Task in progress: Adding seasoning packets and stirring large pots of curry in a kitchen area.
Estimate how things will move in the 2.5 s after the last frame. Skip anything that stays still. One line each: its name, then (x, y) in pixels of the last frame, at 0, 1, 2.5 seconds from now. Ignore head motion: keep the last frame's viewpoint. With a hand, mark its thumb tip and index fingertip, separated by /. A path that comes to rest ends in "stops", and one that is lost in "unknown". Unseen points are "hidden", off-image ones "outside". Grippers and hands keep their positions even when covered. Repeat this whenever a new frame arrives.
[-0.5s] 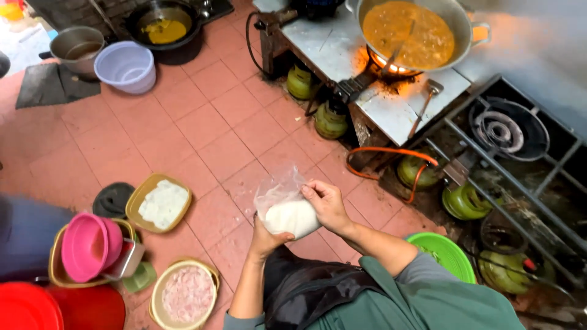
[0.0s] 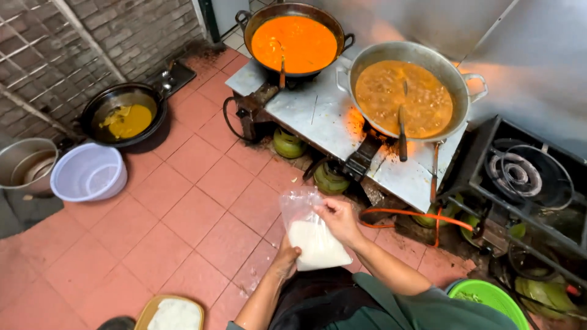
clear plastic bag of white seasoning: (314, 237) (305, 53) (308, 45)
left hand: (301, 245)/(304, 216) (297, 48)/(311, 56) (305, 37)/(315, 42)
right hand: (314, 210)/(312, 209) (307, 26)/(309, 33) (314, 18)/(318, 22)

